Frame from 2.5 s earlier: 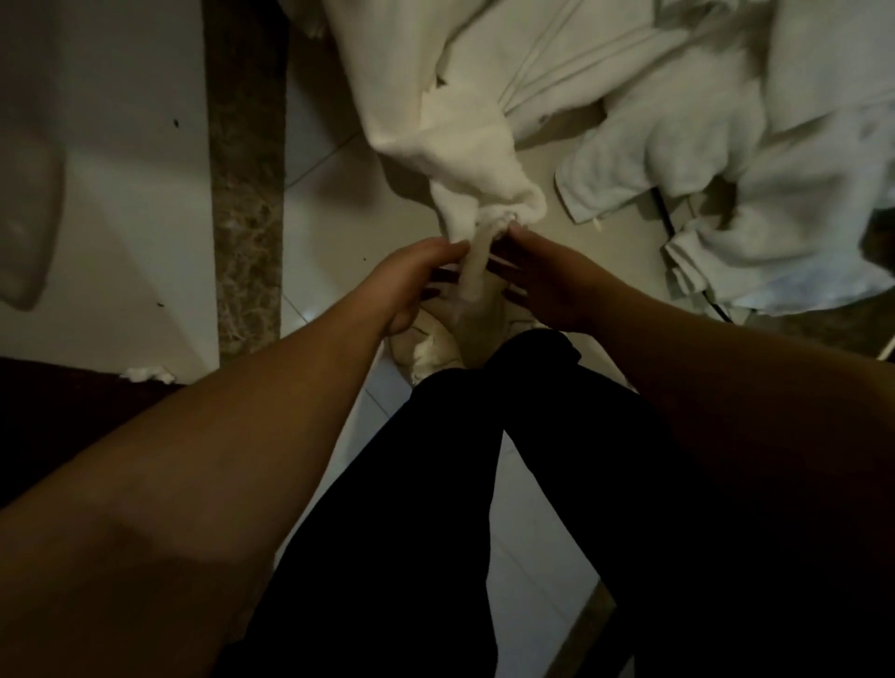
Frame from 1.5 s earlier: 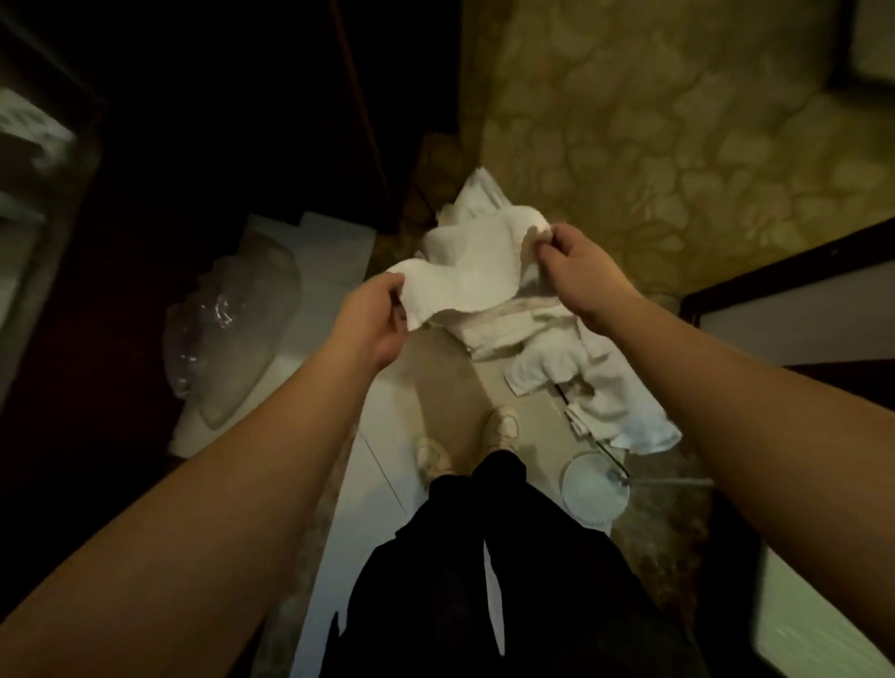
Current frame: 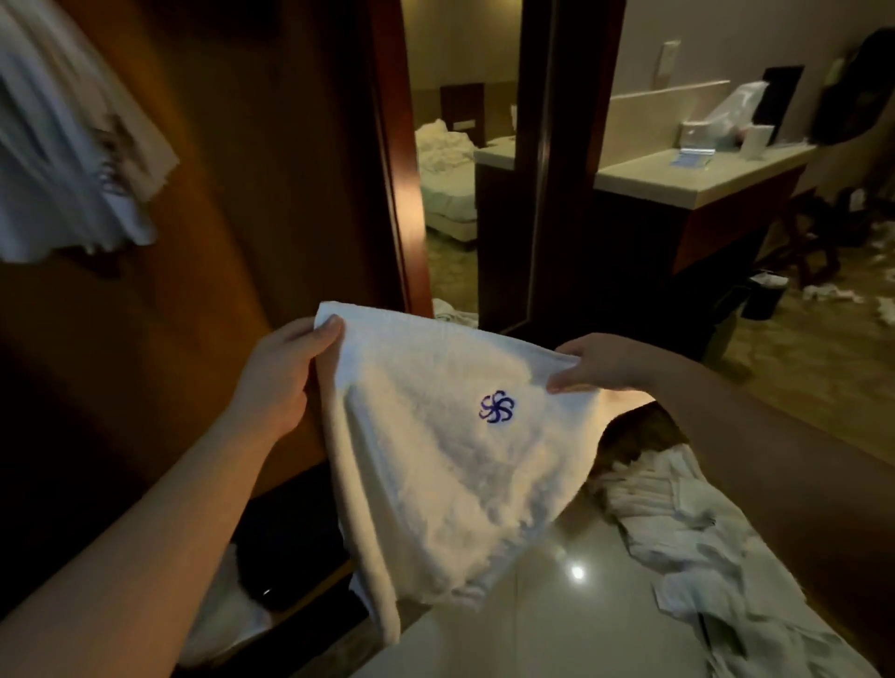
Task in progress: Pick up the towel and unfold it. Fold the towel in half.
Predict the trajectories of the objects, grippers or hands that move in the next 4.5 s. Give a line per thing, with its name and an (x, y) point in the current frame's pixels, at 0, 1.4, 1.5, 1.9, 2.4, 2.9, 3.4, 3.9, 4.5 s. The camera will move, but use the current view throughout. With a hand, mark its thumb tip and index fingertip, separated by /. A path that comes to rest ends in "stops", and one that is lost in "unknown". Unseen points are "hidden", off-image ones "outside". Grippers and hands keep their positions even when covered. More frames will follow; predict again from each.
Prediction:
white towel with blue flower logo: (454, 454) outside outside outside outside outside outside outside outside
left hand: (339, 324)/(356, 326) outside outside outside outside outside outside outside outside
right hand: (537, 383)/(552, 373) outside outside outside outside outside (34, 664)/(66, 616) outside outside

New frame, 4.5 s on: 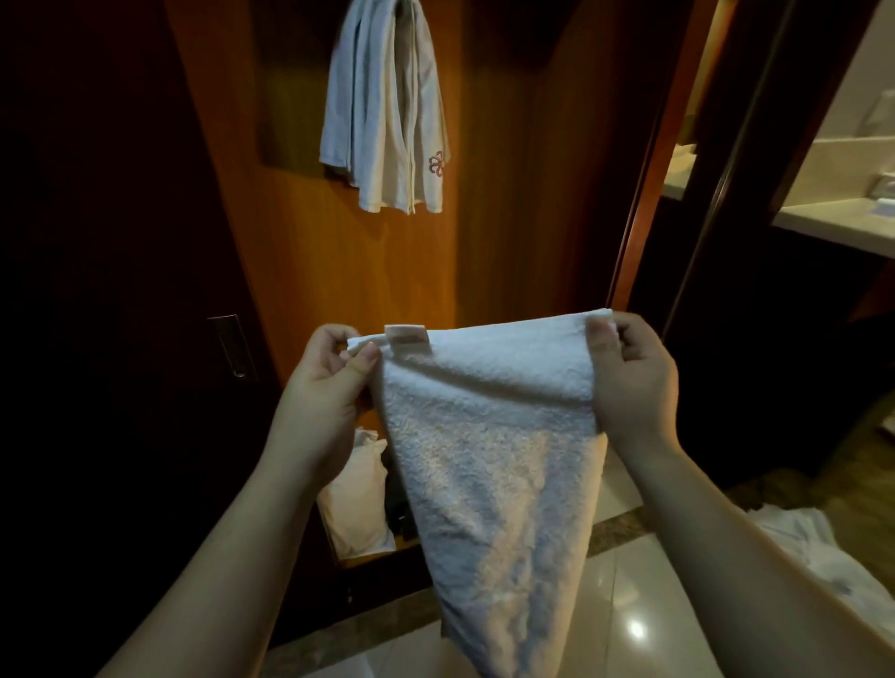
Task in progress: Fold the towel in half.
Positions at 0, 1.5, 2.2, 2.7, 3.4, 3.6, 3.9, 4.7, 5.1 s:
white towel with blue flower logo: (496, 475) (459, 514) (442, 503) (440, 526) (429, 507) (458, 495) (481, 480) (505, 491) (509, 493)
left hand: (370, 344)/(364, 342) (394, 405)/(420, 403) (353, 387)/(377, 390) (454, 383)/(458, 377) (423, 349)/(421, 300) (433, 381)/(448, 360) (452, 435)/(462, 379) (482, 445)/(485, 401) (450, 407)/(421, 404)
right hand: (605, 308)/(581, 315) (513, 395)/(496, 412) (522, 384)/(489, 396) (452, 395)/(420, 421) (429, 385)/(397, 393) (454, 363)/(421, 359) (480, 347)/(438, 355) (514, 361)/(468, 355) (523, 369)/(474, 363)

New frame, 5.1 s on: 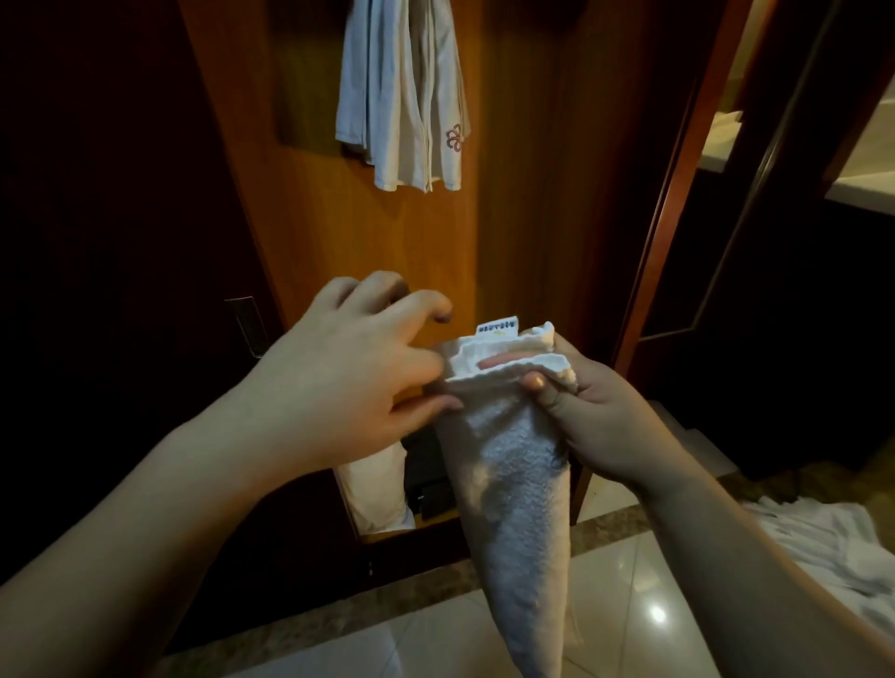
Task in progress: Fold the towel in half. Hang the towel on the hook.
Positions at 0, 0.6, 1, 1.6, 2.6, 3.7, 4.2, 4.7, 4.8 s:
white towel with blue flower logo: (510, 489) (482, 494) (481, 480) (467, 439) (462, 400) (460, 175) (451, 142) (443, 117) (425, 130)
left hand: (451, 396)/(422, 392) (459, 335)/(438, 331) (463, 360)/(481, 358) (429, 242)/(426, 247) (422, 171)/(417, 177) (430, 279)/(511, 302) unknown
right hand: (527, 358)/(477, 350) (529, 332)/(507, 319) (547, 260)/(557, 215) (533, 380)/(465, 392) (516, 449)/(465, 445) (467, 115)/(445, 166) unknown

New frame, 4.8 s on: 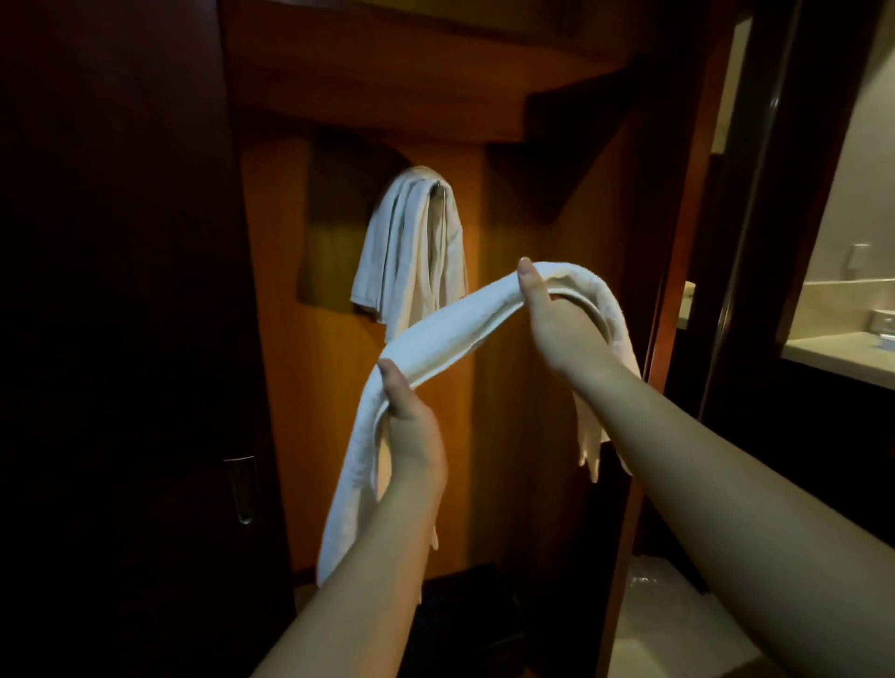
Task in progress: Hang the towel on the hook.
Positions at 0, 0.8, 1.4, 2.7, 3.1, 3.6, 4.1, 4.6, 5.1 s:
white towel with blue flower logo: (454, 328) (443, 219) (419, 173) (419, 219) stops
left hand: (383, 351)/(401, 356) (376, 202)/(399, 224) (369, 155)/(383, 176) (395, 307)/(387, 324) (429, 429)/(420, 403) (563, 617)/(558, 587) outside outside outside
right hand: (524, 263)/(514, 327) (511, 203)/(510, 223) (470, 152)/(469, 177) (458, 281)/(448, 298) (479, 411)/(487, 412) outside outside outside outside

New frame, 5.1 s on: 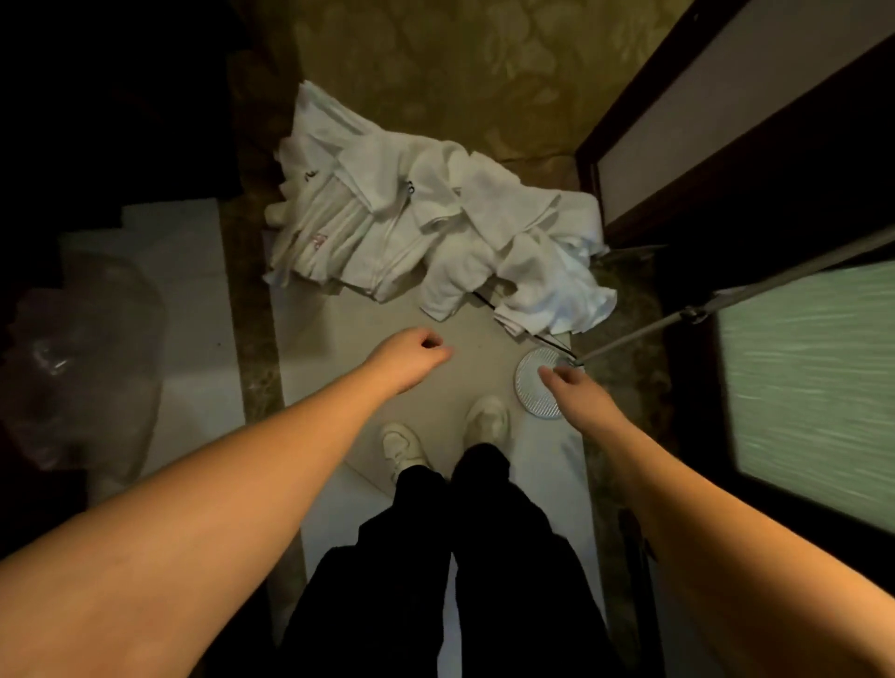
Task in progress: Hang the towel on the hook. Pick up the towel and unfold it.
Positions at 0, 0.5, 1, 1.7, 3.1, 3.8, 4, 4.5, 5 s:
white towel with red flower logo: (548, 287) (548, 287) (544, 279) (543, 258) hidden hidden hidden hidden hidden
left hand: (452, 348)/(441, 347) (500, 311)/(488, 309) (508, 312)/(509, 308) (499, 219)/(510, 215) unknown
right hand: (538, 367)/(550, 372) (538, 312)/(540, 326) (544, 302)/(536, 311) (583, 216)/(580, 219) unknown

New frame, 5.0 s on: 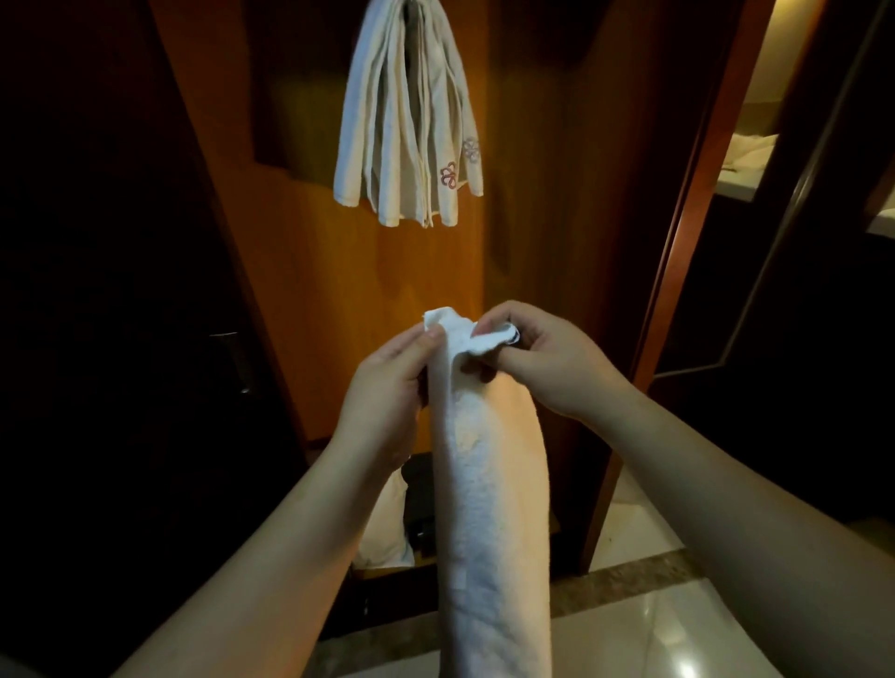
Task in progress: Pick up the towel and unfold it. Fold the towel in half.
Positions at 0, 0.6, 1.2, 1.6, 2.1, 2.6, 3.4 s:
white towel with red flower logo: (492, 496) (465, 481) (494, 495) (497, 490) (450, 441) (459, 429) (500, 460)
left hand: (436, 331)/(452, 327) (446, 318)/(467, 305) (476, 317)/(493, 312) (470, 327)/(488, 320) (396, 285)/(408, 283) (362, 294)/(379, 288) (399, 317)/(422, 312)
right hand: (475, 349)/(468, 337) (459, 304)/(465, 326) (459, 295)/(468, 323) (506, 381)/(496, 367) (522, 374)/(527, 374) (540, 289)/(546, 274) (612, 293)/(590, 339)

